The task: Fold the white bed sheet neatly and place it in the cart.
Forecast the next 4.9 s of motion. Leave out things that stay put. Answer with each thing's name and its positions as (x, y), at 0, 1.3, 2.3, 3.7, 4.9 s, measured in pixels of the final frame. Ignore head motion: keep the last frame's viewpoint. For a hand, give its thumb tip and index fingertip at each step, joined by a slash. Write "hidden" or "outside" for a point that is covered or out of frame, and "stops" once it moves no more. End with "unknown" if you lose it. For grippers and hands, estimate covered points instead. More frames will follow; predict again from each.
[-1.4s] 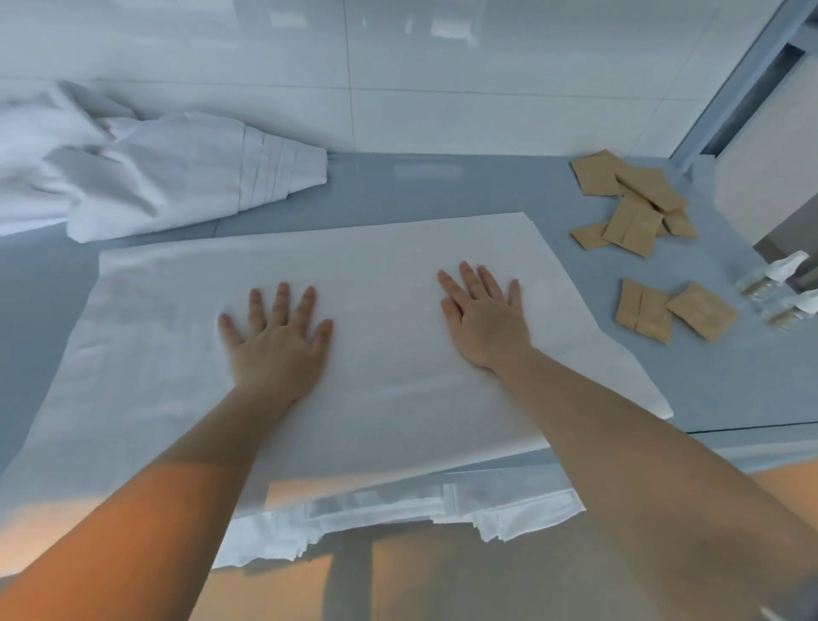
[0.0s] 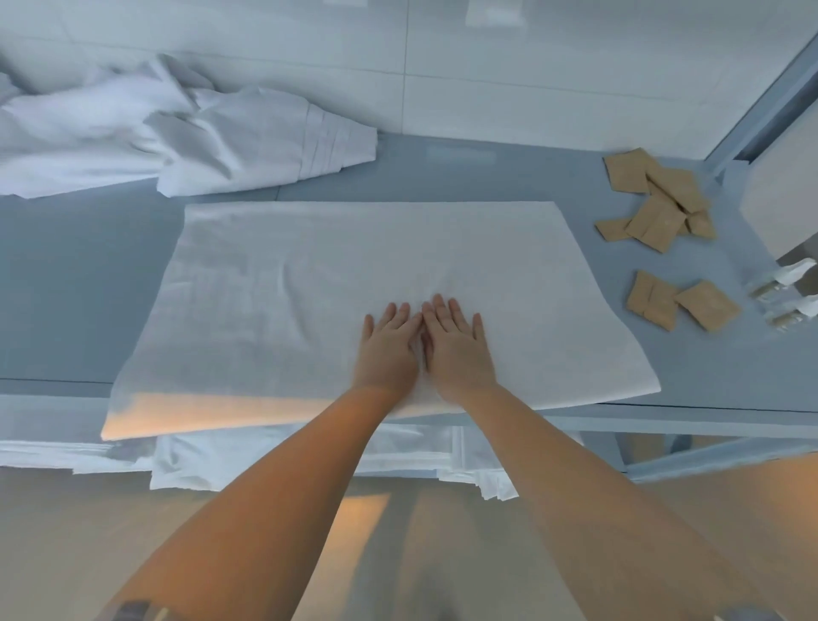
folded white bed sheet: (377, 305) (377, 305) (377, 305) (397, 300) (432, 303)
left hand: (408, 334)/(420, 304) (288, 273)/(276, 240) (226, 231)/(206, 208) (303, 364)/(283, 323) (392, 330)/(377, 287)
right hand: (427, 330)/(428, 299) (342, 283)/(345, 253) (290, 252)/(287, 227) (340, 323)/(354, 289) (450, 311)/(466, 282)

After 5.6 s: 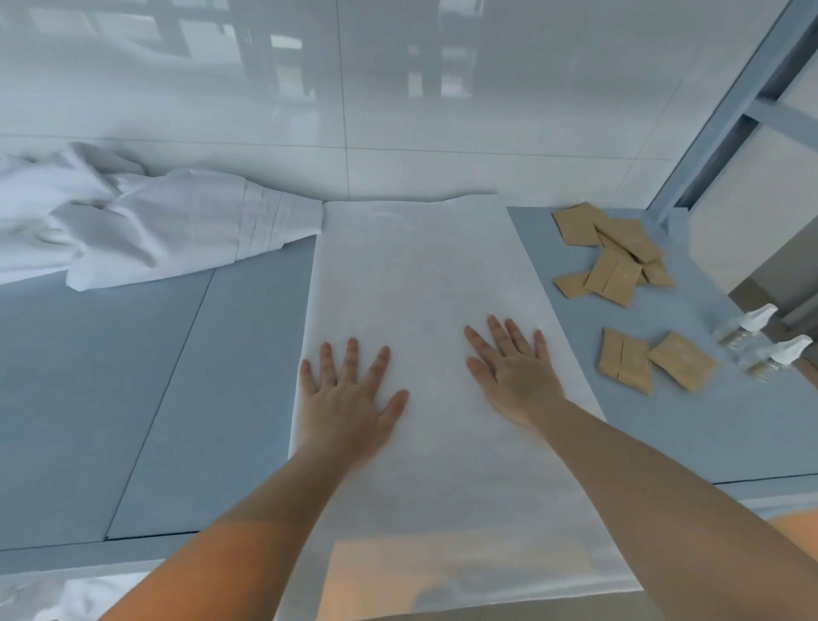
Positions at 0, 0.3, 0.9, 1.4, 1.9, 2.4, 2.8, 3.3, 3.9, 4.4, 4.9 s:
folded white bed sheet: (432, 359) (441, 356) (447, 360) (446, 359) (446, 366) (448, 368) (450, 366) (473, 427) outside outside (517, 490)
left hand: (400, 389)/(381, 341) (403, 380)/(383, 335) (437, 478)/(430, 420) (460, 585)/(442, 484) (294, 585)/(355, 490) (395, 566)/(423, 482) (295, 584)/(322, 503) outside/(325, 618) outside unknown
right hand: (474, 355)/(472, 322) (422, 385)/(414, 349) (467, 463)/(460, 413) (450, 586)/(460, 480) (600, 532)/(579, 486) (482, 554)/(448, 492) (624, 536)/(594, 488) outside/(649, 566) outside unknown

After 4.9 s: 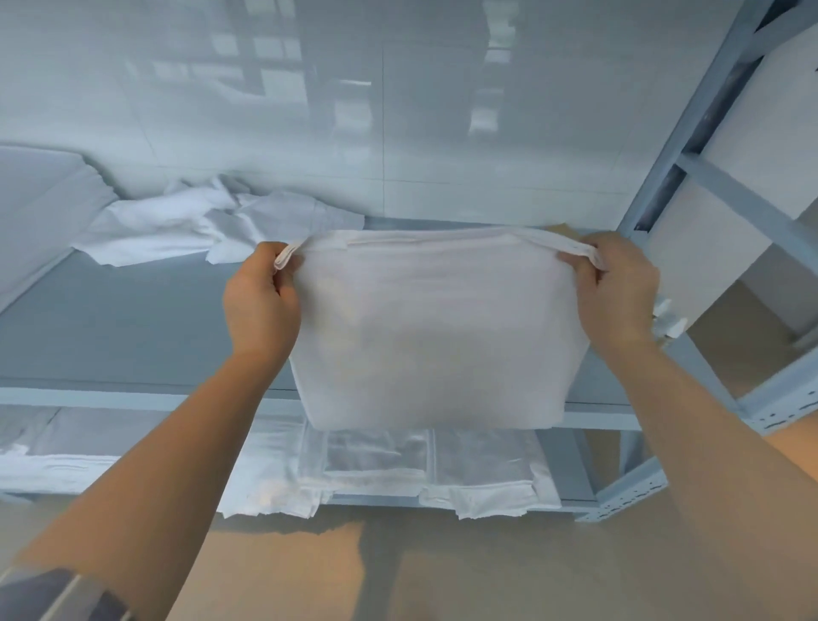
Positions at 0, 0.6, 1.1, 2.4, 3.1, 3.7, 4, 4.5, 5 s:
folded white bed sheet: (435, 330) (434, 362) (428, 365) (396, 332) (403, 321) (407, 321) (397, 313) (395, 306) (389, 309)
left hand: (278, 264)/(290, 259) (339, 293)/(336, 302) (331, 292)/(329, 305) (345, 293)/(331, 277) (404, 328)/(393, 306) (358, 321)/(357, 311) (413, 355)/(403, 334) (402, 369)/(382, 337) (358, 390)/(363, 362)
right hand: (572, 248)/(575, 251) (496, 285)/(506, 292) (493, 283)/(498, 290) (430, 287)/(443, 268) (409, 324)/(414, 302) (451, 337)/(444, 316) (430, 335)/(435, 321) (410, 346)/(413, 325) (383, 383)/(393, 350)

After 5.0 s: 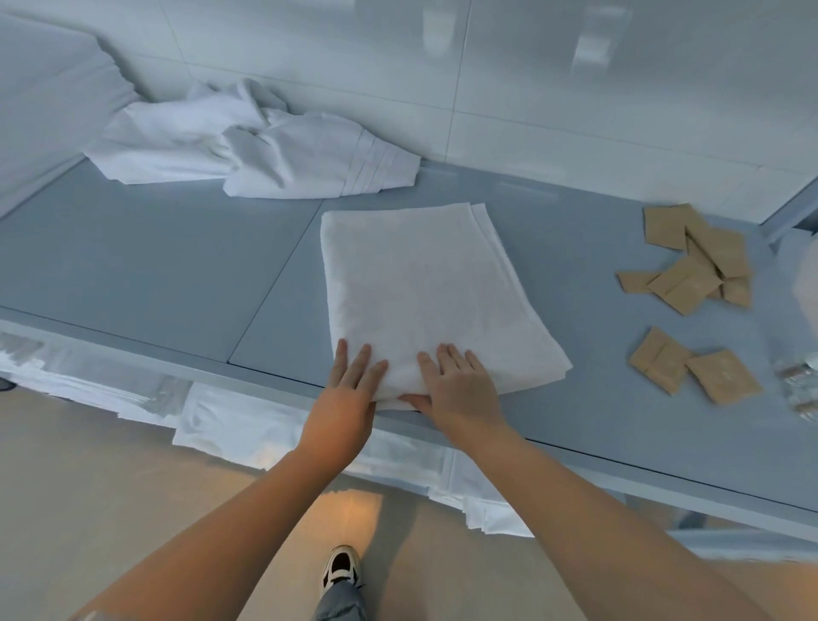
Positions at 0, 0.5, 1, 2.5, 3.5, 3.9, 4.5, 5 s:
folded white bed sheet: (428, 297) (423, 298) (420, 304) (428, 307) (422, 303) (423, 316) (421, 319) (438, 317)
left hand: (369, 399)/(381, 363) (320, 385)/(364, 332) (389, 347)/(378, 312) (405, 336)/(404, 341) (365, 323)/(365, 285) (409, 322)/(379, 289) (432, 327)/(407, 286) (405, 312)/(402, 276)
right hand: (403, 395)/(424, 350) (447, 370)/(422, 334) (403, 361)/(399, 330) (460, 331)/(473, 306) (471, 342)/(485, 309) (468, 353)/(492, 326) (522, 301)/(551, 286) (479, 314)/(499, 289)

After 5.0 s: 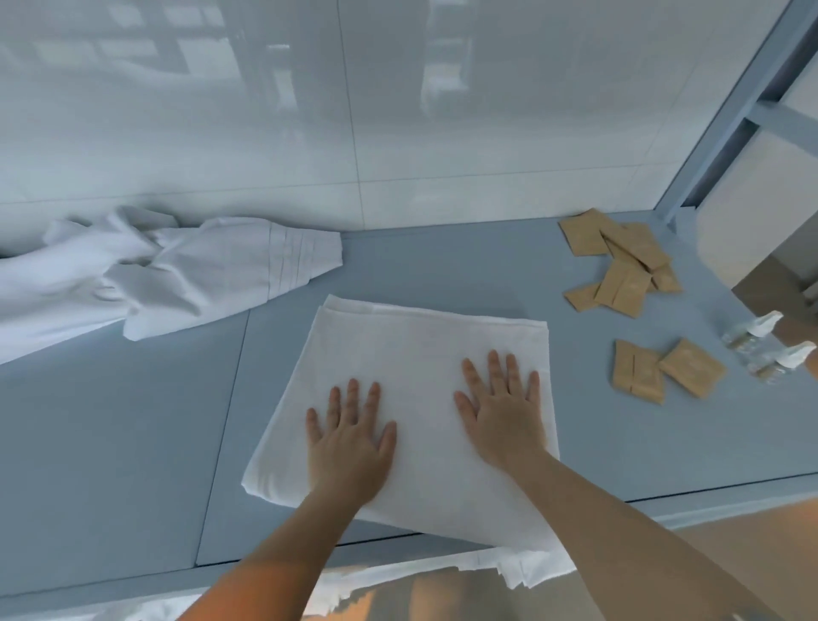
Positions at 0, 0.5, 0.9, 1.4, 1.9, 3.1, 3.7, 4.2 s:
folded white bed sheet: (422, 410) (423, 428) (432, 439) (429, 442) (374, 437) (167, 469) (90, 472) (22, 473)
left hand: (387, 419)/(369, 377) (353, 445)/(331, 405) (349, 459)/(329, 419) (343, 477)/(323, 426) (276, 485)/(244, 445) (19, 511)/(8, 466) outside outside
right hand: (462, 391)/(471, 355) (472, 400)/(473, 365) (505, 446)/(509, 404) (500, 451)/(514, 406) (432, 439)/(447, 391) (192, 477)/(225, 424) (83, 481)/(120, 426) outside

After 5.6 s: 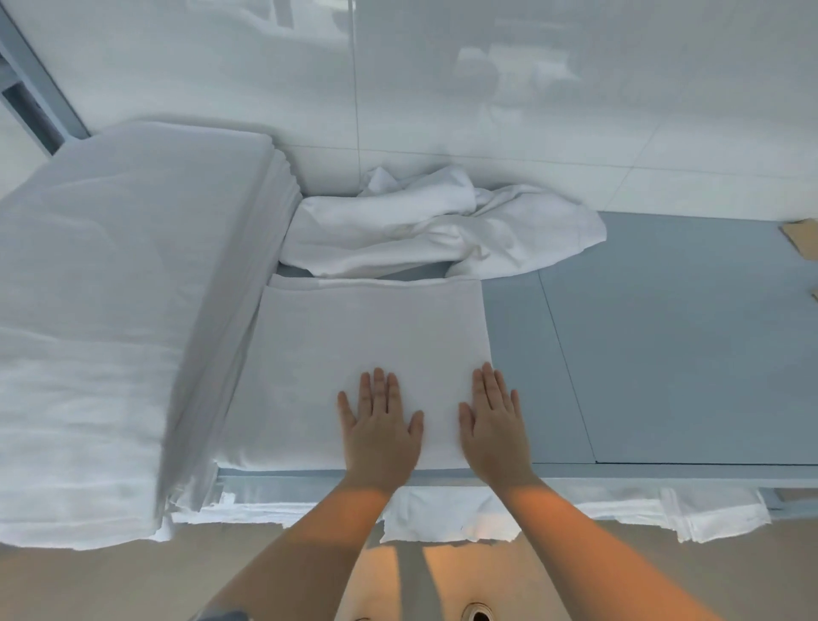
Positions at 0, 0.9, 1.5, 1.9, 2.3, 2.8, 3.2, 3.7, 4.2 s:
folded white bed sheet: (362, 369) (334, 366) stops
crumpled white sheet: (441, 230) (441, 230) (441, 230) (441, 230) (441, 230) (451, 226) (506, 231) (598, 253) (652, 312)
left hand: (415, 410)/(387, 373) (593, 414)/(565, 391) (634, 394)/(603, 375) (583, 337)/(554, 328) (546, 299)/(520, 268) (509, 267)/(490, 239) (560, 271)/(548, 246) (641, 304)/(631, 277) (688, 391)/(671, 357)
right hand: (465, 405)/(479, 370) (666, 434)/(659, 407) (687, 408)/(671, 381) (631, 353)/(619, 334) (574, 300)/(571, 268) (547, 253)/(536, 243) (606, 262)/(596, 256) (698, 304)/(687, 298) (762, 399)/(740, 379)

